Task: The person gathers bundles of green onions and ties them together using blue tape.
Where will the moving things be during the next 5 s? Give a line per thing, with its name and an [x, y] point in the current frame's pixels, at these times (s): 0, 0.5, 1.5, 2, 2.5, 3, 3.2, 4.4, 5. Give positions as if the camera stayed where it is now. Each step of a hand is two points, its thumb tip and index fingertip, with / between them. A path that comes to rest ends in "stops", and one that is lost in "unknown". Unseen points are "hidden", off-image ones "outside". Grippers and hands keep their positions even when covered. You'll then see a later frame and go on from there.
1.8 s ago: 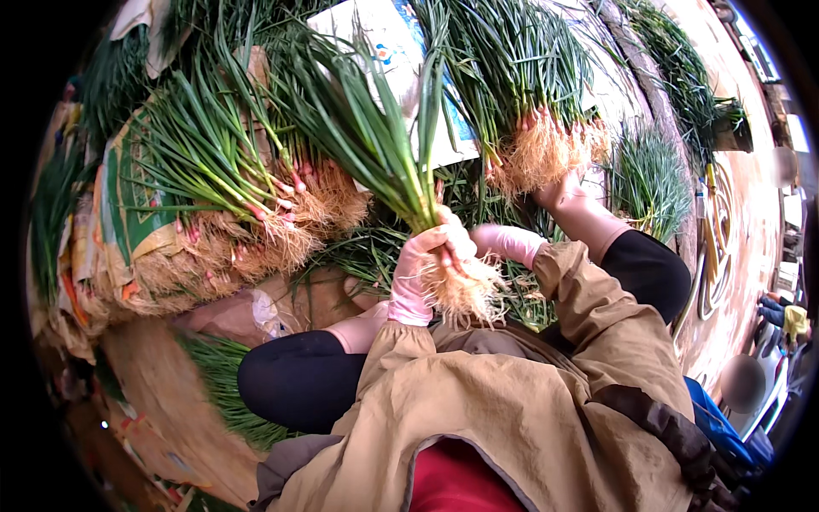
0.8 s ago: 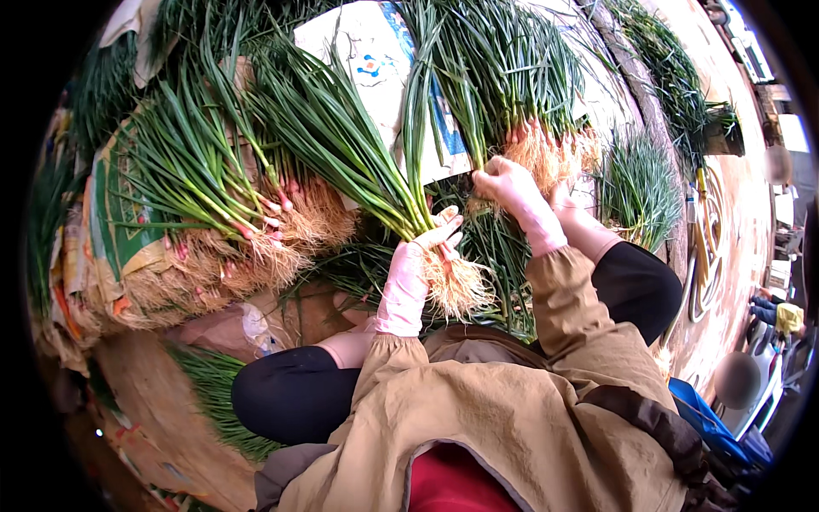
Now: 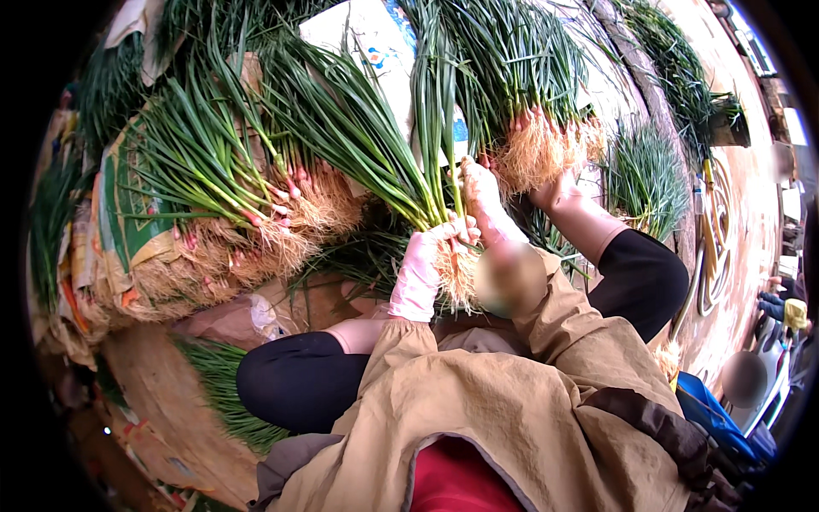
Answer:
bunch of green onions: [404, 183] [415, 185] [412, 179] [387, 179] [400, 181] [411, 183] stops
single green onion: hidden hidden [479, 124] [476, 124] [444, 160] [459, 160] hidden hidden hidden
left hand: [455, 224]/[457, 218] [458, 224]/[470, 221] [443, 218]/[453, 217] [437, 217]/[440, 218] [454, 218]/[453, 213] [456, 226]/[461, 218] [457, 230]/[463, 222] [459, 226]/[471, 225] [458, 230]/[468, 231]
right hand: [466, 158]/[453, 171] [456, 170]/[448, 178] [477, 266]/[464, 267] [494, 198]/[504, 194] [455, 192]/[457, 197] [463, 179]/[456, 191] [454, 190]/[465, 196] [454, 177]/[446, 183] [448, 173]/[449, 180]

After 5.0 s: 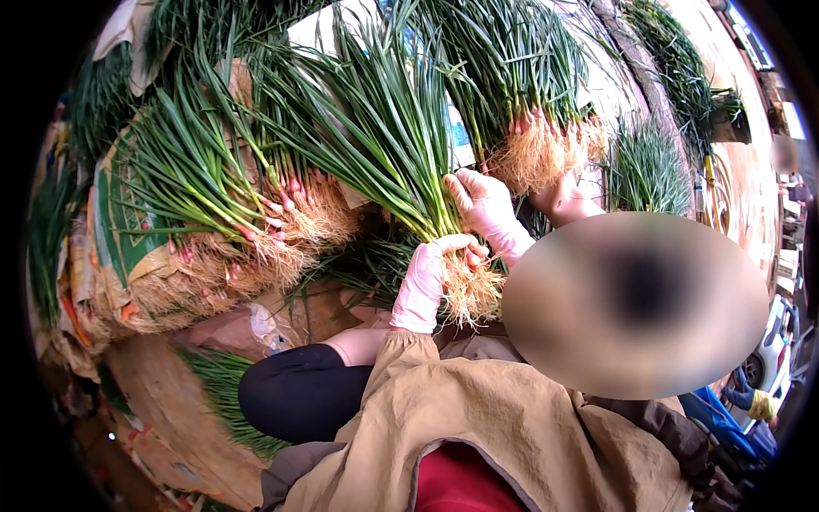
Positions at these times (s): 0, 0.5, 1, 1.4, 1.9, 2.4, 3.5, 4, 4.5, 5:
bunch of green onions: [409, 192] [405, 181] [407, 187] [411, 187] [406, 187] [397, 181] [394, 185] stops
single green onion: [472, 125] [474, 112] [451, 164] [458, 163] hidden hidden hidden hidden hidden hidden
single green onion: hidden hidden hidden hidden hidden hidden [457, 120] [457, 120] [462, 105] [438, 167]
left hand: [459, 239]/[469, 239] [454, 234]/[457, 217] [456, 231]/[460, 224] [446, 235]/[462, 237] [449, 234]/[454, 229] [453, 244]/[453, 234] [444, 222]/[447, 214] [443, 233]/[444, 222] [435, 238]/[444, 215] [439, 232]/[446, 219]
right hand: [449, 179]/[450, 185] [487, 147]/[499, 154] [459, 187]/[466, 195] [458, 177]/[444, 187] [442, 181]/[441, 195] [469, 185]/[468, 187] [457, 187]/[447, 190] [446, 186]/[450, 188] [468, 122]/[481, 131] [441, 188]/[435, 201]

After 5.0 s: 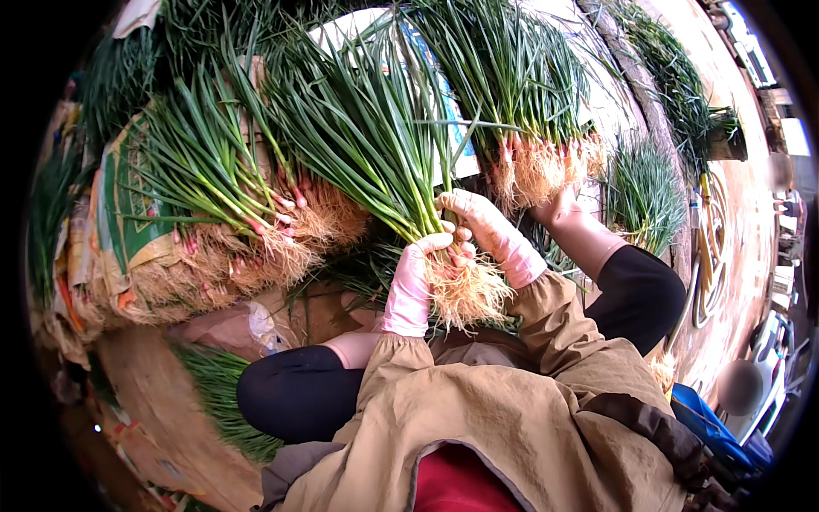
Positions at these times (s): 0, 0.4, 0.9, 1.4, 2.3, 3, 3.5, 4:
single green onion: hidden hidden [485, 127] [459, 173] hidden hidden hidden hidden
single green onion: hidden hidden hidden hidden [495, 147] [484, 155] [475, 160] [478, 162]
left hand: [443, 237]/[450, 225] [442, 236]/[455, 240] [427, 235]/[442, 213] [452, 232]/[458, 226] [451, 243]/[461, 228] [438, 237]/[445, 220] [456, 239]/[458, 230] [455, 237]/[459, 226]
right hand: [446, 195]/[440, 207] [440, 200]/[444, 208] [486, 187]/[498, 182] [455, 203]/[453, 211] [457, 184]/[458, 191] [540, 128]/[528, 129] [468, 202]/[471, 204] [505, 218]/[496, 220]

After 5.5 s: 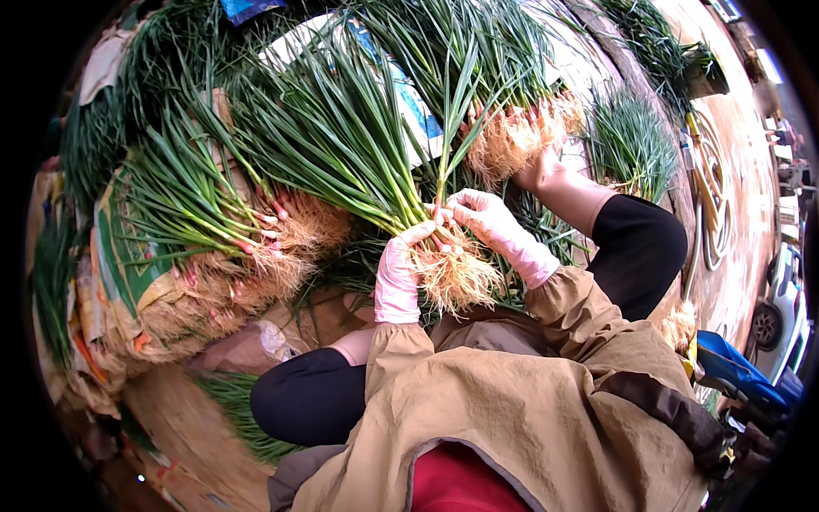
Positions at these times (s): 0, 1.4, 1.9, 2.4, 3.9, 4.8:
right hand: [449, 206]/[447, 211] [456, 181]/[446, 192] [639, 110]/[647, 111] [419, 181]/[420, 188] [462, 206]/[475, 206] [418, 177]/[418, 186]

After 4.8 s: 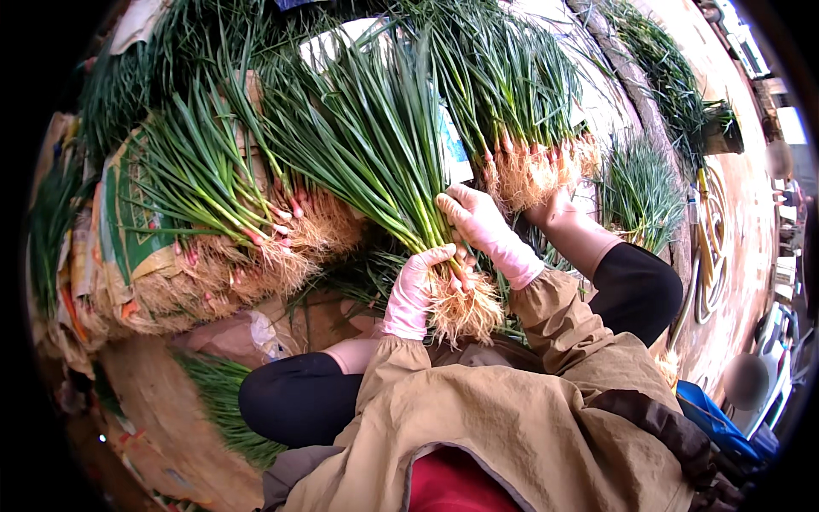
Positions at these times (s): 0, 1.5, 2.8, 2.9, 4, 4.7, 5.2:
single green onion: hidden hidden hidden hidden [496, 109] [455, 179] [458, 173]
right hand: [443, 197]/[440, 206] [448, 190]/[444, 207] [453, 186]/[459, 187] [454, 190]/[457, 194] [494, 133]/[506, 134] [447, 211]/[454, 215] [463, 184]/[449, 200]

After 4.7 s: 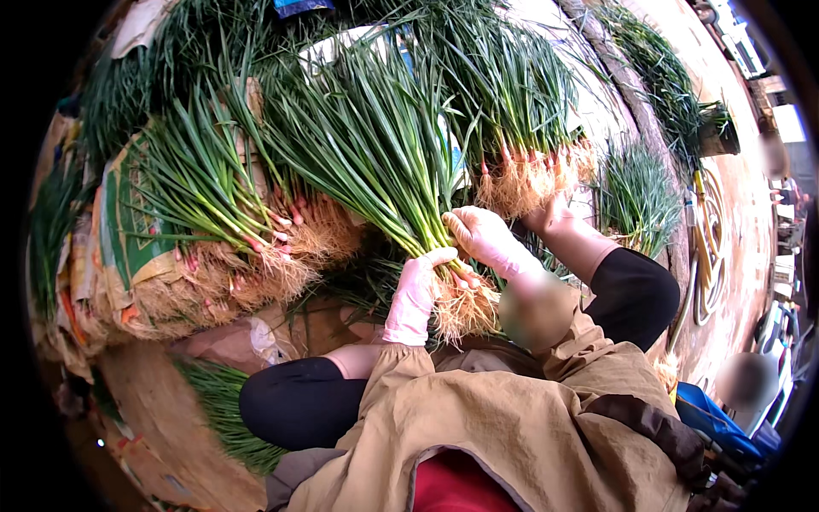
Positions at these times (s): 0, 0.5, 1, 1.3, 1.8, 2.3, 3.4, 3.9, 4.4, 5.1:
bunch of green onions: [404, 211] [404, 211] [393, 205] [400, 207] [402, 212] [405, 209] [410, 214] [410, 211] [429, 209] [391, 209]
single green onion: hidden hidden hidden hidden hidden [472, 166] [464, 182] [461, 176] hidden hidden
left hand: [448, 252]/[460, 256] [443, 254]/[457, 244] [430, 257]/[443, 241] [440, 251]/[455, 235] [443, 252]/[456, 232] [444, 250]/[457, 236] [450, 256]/[463, 245] [449, 253]/[464, 256] [466, 254]/[478, 247] [394, 257]/[444, 215]
right hand: [445, 218]/[451, 221] [460, 190]/[446, 207] [479, 159]/[493, 165] [466, 167]/[469, 171] [472, 244]/[478, 243] [474, 198]/[464, 202] [479, 189]/[473, 197] [450, 216]/[458, 218] [464, 186]/[459, 197] [479, 218]/[487, 216]

